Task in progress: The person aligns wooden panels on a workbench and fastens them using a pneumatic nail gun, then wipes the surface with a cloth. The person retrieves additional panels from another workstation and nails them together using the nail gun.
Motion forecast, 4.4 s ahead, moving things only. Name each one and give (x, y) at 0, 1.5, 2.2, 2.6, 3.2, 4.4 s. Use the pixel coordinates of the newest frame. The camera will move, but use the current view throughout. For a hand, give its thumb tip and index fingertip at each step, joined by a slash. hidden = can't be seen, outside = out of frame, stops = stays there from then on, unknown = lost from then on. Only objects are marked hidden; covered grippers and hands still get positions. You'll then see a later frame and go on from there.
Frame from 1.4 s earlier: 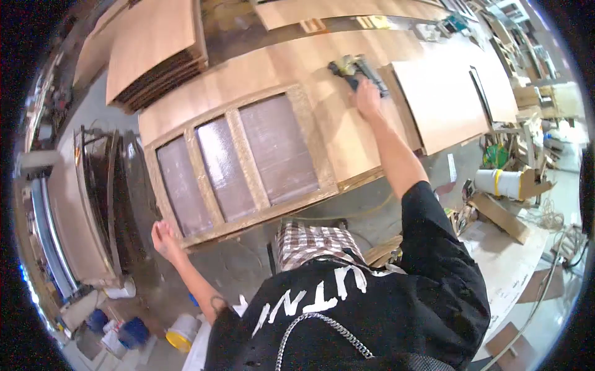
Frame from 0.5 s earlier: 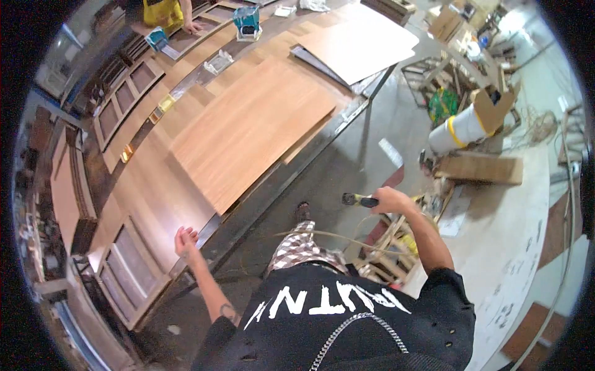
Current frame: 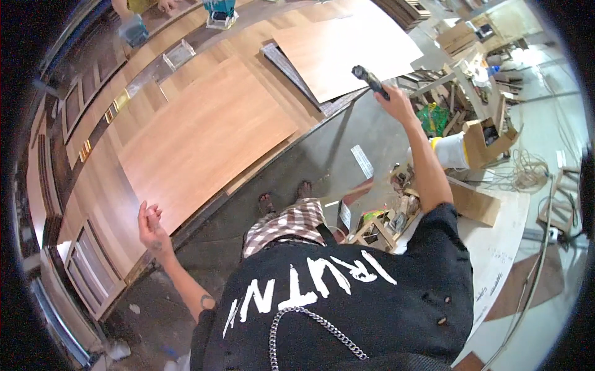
yellow pneumatic nail gun: (370, 81) (360, 52) stops
left hand: (150, 211)/(146, 202) (235, 203)/(223, 197) (170, 238)/(160, 236) (175, 231)/(169, 232) (169, 233)/(166, 235) (176, 228)/(168, 232)
right hand: (376, 95)/(382, 86) (369, 94)/(363, 86) (299, 130)/(299, 119) (303, 123)/(305, 117) stops

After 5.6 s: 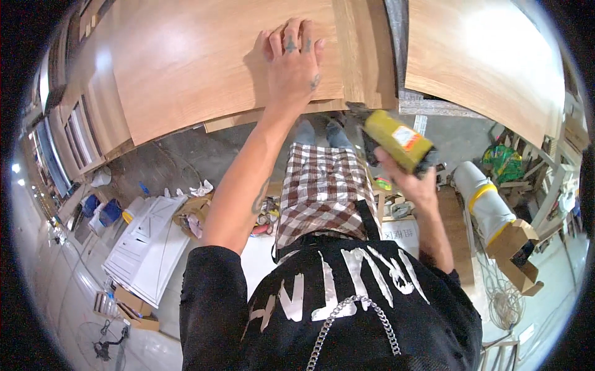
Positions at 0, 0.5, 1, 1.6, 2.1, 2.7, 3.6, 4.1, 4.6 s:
yellow pneumatic nail gun: (398, 144) (389, 136) (389, 137) (326, 114) (87, 40) (99, 29) (86, 92) (123, 152) (123, 151)
left hand: (322, 44)/(310, 26) (327, 42)/(313, 22) (332, 42)/(316, 22) (145, 50)/(125, 52) (143, 27)/(143, 25) (145, 29)/(148, 24) (165, 129)/(164, 130) (164, 118)/(164, 121) (165, 114)/(167, 115)
right hand: (379, 156)/(385, 139) (372, 148)/(379, 139) (377, 151)/(389, 137) (305, 155)/(326, 123) (85, 48)/(102, 27) (105, 28)/(111, 18) (95, 84)/(103, 64) (132, 145)/(130, 130) (130, 143)/(129, 124)

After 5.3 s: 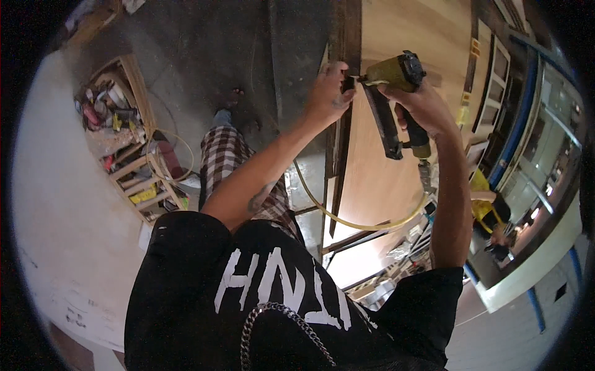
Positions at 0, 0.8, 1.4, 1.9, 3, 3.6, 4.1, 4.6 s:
yellow pneumatic nail gun: (397, 97) (373, 281) (396, 244) (397, 242) (355, 272) stops
wood-veneer panel with three-bay frame backing: (377, 176) (377, 176) (377, 176) (377, 176) (367, 169) (374, 184) (382, 189) (412, 200)
left hand: (358, 92)/(349, 71) (376, 220)/(384, 214) (381, 209)/(390, 206) (378, 211)/(389, 208) (316, 83)/(313, 70) (327, 30)/(331, 37) (420, 50)/(436, 69) (473, 55)/(461, 56)
right hand: (382, 89)/(391, 94) (365, 272)/(362, 269) (396, 231)/(391, 231) (394, 228)/(388, 230) (319, 244)/(322, 247) (321, 265)/(332, 268) (330, 271)/(334, 268) (369, 269)/(376, 273)

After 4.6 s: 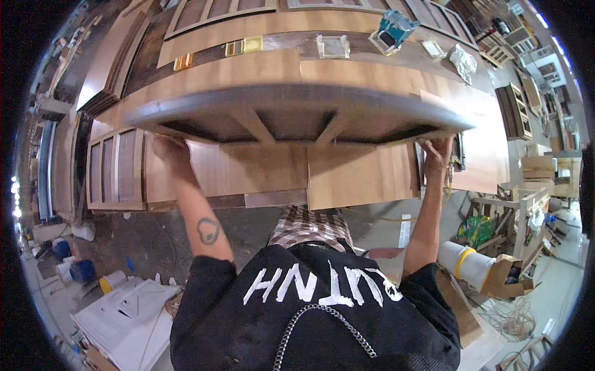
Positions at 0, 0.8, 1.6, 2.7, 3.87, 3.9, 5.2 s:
yellow pneumatic nail gun: (456, 153) (456, 153) (455, 139) (503, 147) (498, 151) stops
wood-veneer panel with three-bay frame backing: (297, 116) (278, 144) (304, 143) stops
plain wood-veneer panel: (474, 148) (474, 148) (474, 148) (472, 150) (458, 143) (457, 143) (463, 149)
left hand: (149, 129)/(162, 121) (160, 143)/(163, 146) (240, 195)/(233, 189) (408, 171)/(400, 164) (412, 181)/(402, 177) (411, 181)/(402, 177) (390, 197)/(383, 191)
right hand: (424, 141)/(441, 121) (369, 129)/(394, 120) (429, 143)/(440, 136) (495, 158)/(499, 150) (491, 156)/(490, 155) (491, 156)/(490, 155) (486, 177)/(486, 173)

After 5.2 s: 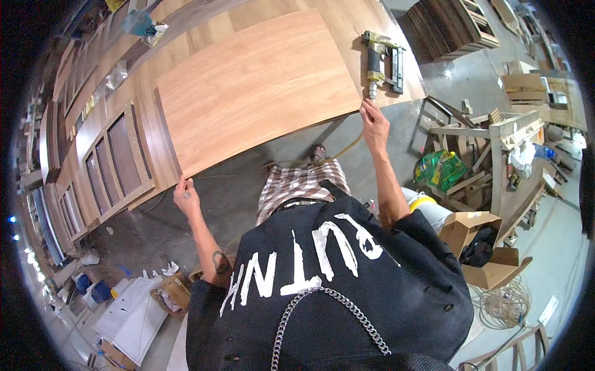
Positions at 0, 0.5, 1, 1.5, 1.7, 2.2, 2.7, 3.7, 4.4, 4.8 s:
yellow pneumatic nail gun: (382, 61) (382, 61) (382, 61) (382, 61) (382, 61) (382, 61) (402, 91) (382, 130) (359, 86) (147, 79)
plain wood-veneer panel: (256, 88) (254, 88) (250, 93) (252, 96) (252, 96) (253, 101) stops
left hand: (189, 180)/(182, 175) (188, 179)/(181, 176) (190, 180)/(186, 178) (188, 182)/(185, 180) (187, 183)/(184, 181) (340, 94)/(327, 77) (338, 98)/(328, 79) (341, 97)/(329, 78) (189, 97)/(163, 100) (175, 97)/(173, 96)
right hand: (364, 108)/(367, 102) (359, 111)/(361, 103) (362, 109)/(365, 102) (362, 112)/(363, 106) (362, 114)/(364, 108) (362, 115)/(359, 113) (403, 103)/(401, 89) (378, 143)/(381, 136) (354, 105)/(364, 89) (142, 83)/(155, 75)

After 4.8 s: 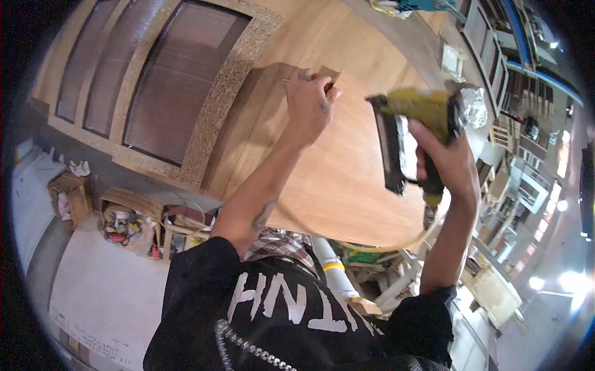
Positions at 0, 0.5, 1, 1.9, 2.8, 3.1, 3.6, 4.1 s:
yellow pneumatic nail gun: (416, 130) (389, 87) (386, 80) (290, 209) (398, 203) (453, 207) (441, 198) (443, 193)
left hand: (337, 93)/(332, 85) (349, 97)/(343, 89) (345, 102)/(337, 89) (285, 181)/(253, 179) (314, 206)/(300, 204) (381, 190)/(377, 189) (428, 179)/(441, 165) (427, 176)/(439, 161)
right hand: (411, 126)/(415, 130) (378, 74)/(393, 86) (372, 73)/(391, 82) (278, 214)/(287, 200) (389, 207)/(395, 190) (453, 201)/(451, 199) (442, 196)/(435, 197) (443, 191)/(439, 189)

